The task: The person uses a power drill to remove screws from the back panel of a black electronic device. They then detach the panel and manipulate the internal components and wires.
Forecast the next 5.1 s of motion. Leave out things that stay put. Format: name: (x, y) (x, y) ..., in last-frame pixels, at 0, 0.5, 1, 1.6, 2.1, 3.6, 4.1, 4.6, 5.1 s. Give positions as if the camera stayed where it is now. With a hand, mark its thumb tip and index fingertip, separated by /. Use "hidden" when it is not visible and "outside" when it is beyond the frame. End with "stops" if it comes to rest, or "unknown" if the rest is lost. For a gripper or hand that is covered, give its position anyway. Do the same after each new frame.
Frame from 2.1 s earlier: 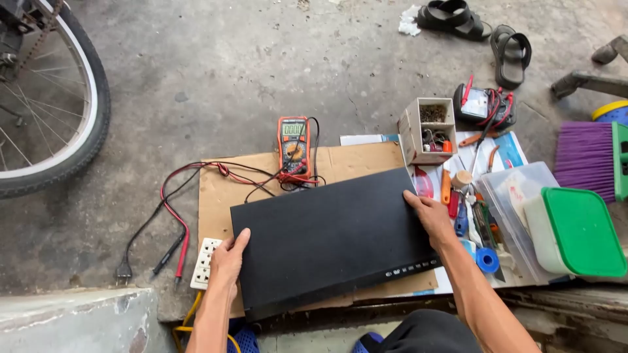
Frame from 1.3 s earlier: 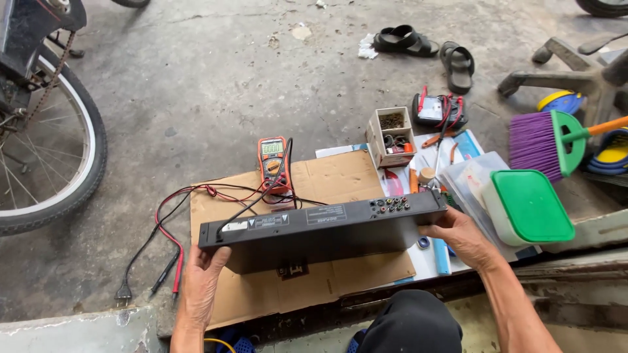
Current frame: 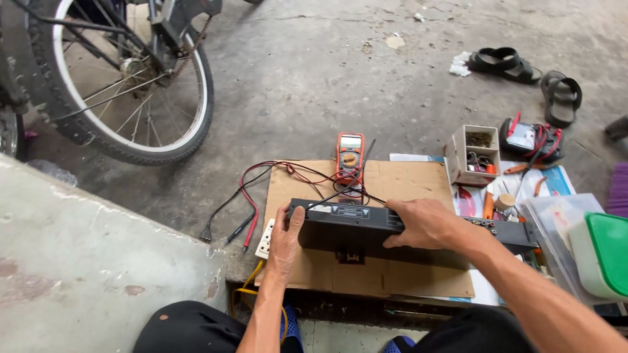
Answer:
black DVD player: (392, 233) (434, 220) (397, 263) (367, 226) (358, 206) (362, 198) (360, 202) stops
left hand: (298, 209)/(294, 201) (300, 256)/(316, 261) (307, 273)/(297, 271) (338, 242)/(357, 207) (341, 229)/(345, 189) (343, 217)/(344, 183) (345, 222)/(346, 187) (365, 213)/(369, 178) (381, 203)/(384, 168)
right hand: (387, 246)/(388, 216) (460, 197)/(470, 195) (429, 259)/(433, 263) (375, 217)/(386, 217) (515, 280)/(509, 273) (463, 230)/(459, 232) (469, 240)/(464, 231) (500, 193)/(504, 188) (471, 157)/(480, 152)

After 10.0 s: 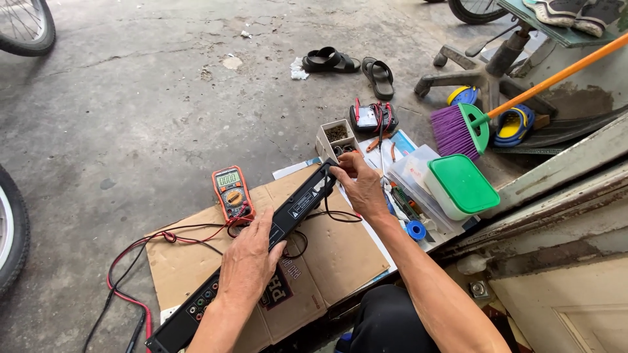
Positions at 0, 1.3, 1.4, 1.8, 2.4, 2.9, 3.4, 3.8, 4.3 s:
black DVD player: (247, 257) (247, 258) (248, 258) (246, 256) (248, 247) stops
left hand: (283, 245)/(269, 208) (283, 246)/(269, 209) (284, 246)/(269, 208) (283, 245)/(269, 208) (264, 254)/(249, 216) (253, 265)/(242, 226) (238, 285)/(226, 243) (231, 288)/(223, 252) (233, 289)/(222, 248)
right hand: (332, 170)/(338, 162) (331, 163)/(339, 168) (330, 166)/(335, 162) (335, 165)/(339, 167) (393, 206)/(390, 207) (376, 203)/(371, 205) (378, 197)/(379, 202) (295, 183)/(296, 186) (286, 192)/(285, 190)

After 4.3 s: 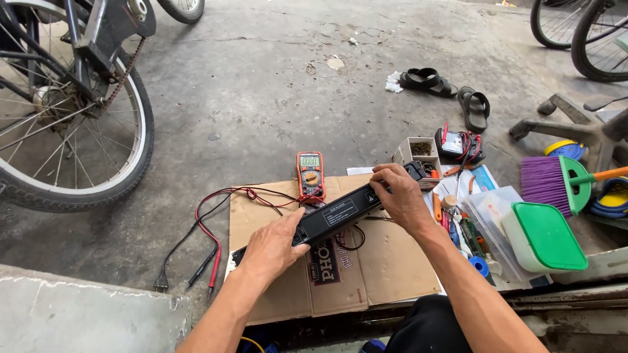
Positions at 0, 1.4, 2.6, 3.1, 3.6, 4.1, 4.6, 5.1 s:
black DVD player: (329, 220) (330, 220) (330, 219) (330, 218) (330, 218) (336, 228) (350, 226) (332, 226)
left hand: (304, 249)/(303, 213) (304, 250)/(304, 214) (305, 250)/(304, 213) (305, 249)/(305, 212) (304, 250)/(304, 213) (351, 237)/(346, 201) (366, 222)/(365, 190) (375, 214)/(369, 183)
right hand: (371, 183)/(372, 181) (368, 183)/(373, 183) (367, 180)/(373, 183) (369, 181)/(374, 183) (404, 176)/(398, 180) outside outside unknown

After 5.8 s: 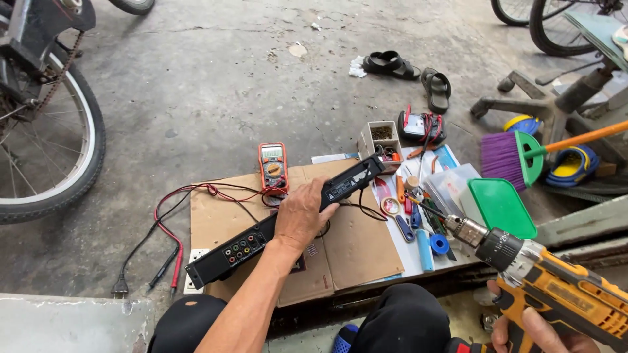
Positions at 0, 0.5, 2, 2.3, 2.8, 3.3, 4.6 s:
black DVD player: (289, 222) (283, 214) (284, 218) (285, 215) (292, 205) (295, 204) (288, 202)
yellow and black cordless drill: (554, 294) (516, 233) (426, 210) (462, 224) (486, 280) (430, 287) (385, 264)
left hand: (335, 205)/(326, 182) (328, 185)/(320, 171) (325, 181)/(326, 177) (323, 181)/(325, 175) (325, 195)/(323, 167) (314, 200)/(317, 165) (275, 201)/(271, 174)
right hand: (527, 305)/(512, 282) (500, 238)/(499, 200) (403, 216)/(406, 210) (435, 227)/(440, 220) (468, 286)/(469, 284) (415, 300)/(417, 281) (369, 271)/(369, 270)

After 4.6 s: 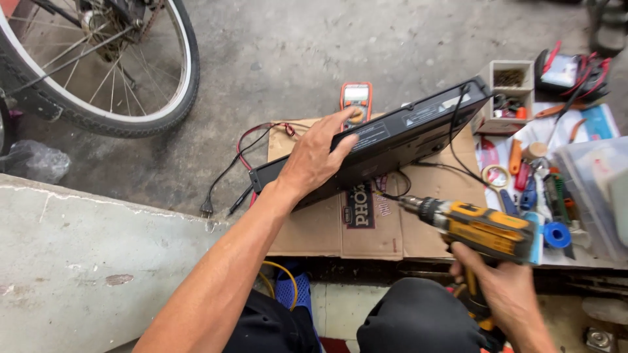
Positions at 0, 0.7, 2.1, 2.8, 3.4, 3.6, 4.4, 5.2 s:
black DVD player: (373, 145) (359, 156) (347, 159) (347, 151) (365, 160) (368, 166) stops
yellow and black cordless drill: (481, 240) (498, 197) (435, 188) (528, 203) outside outside (616, 226) (601, 226)
left hand: (356, 143)/(356, 111) (312, 141)/(308, 116) (290, 124)/(300, 118) (344, 142)/(328, 108) (390, 166)/(382, 127) (392, 172)/(386, 133) (407, 152)/(413, 136) (413, 154)/(418, 144)
right hand: (455, 243)/(454, 241) (455, 204)/(456, 190) (416, 184)/(408, 163) (496, 199)/(495, 154) (613, 201)/(594, 176) (594, 207)/(577, 192) (560, 215)/(534, 193) (550, 219)/(533, 190)

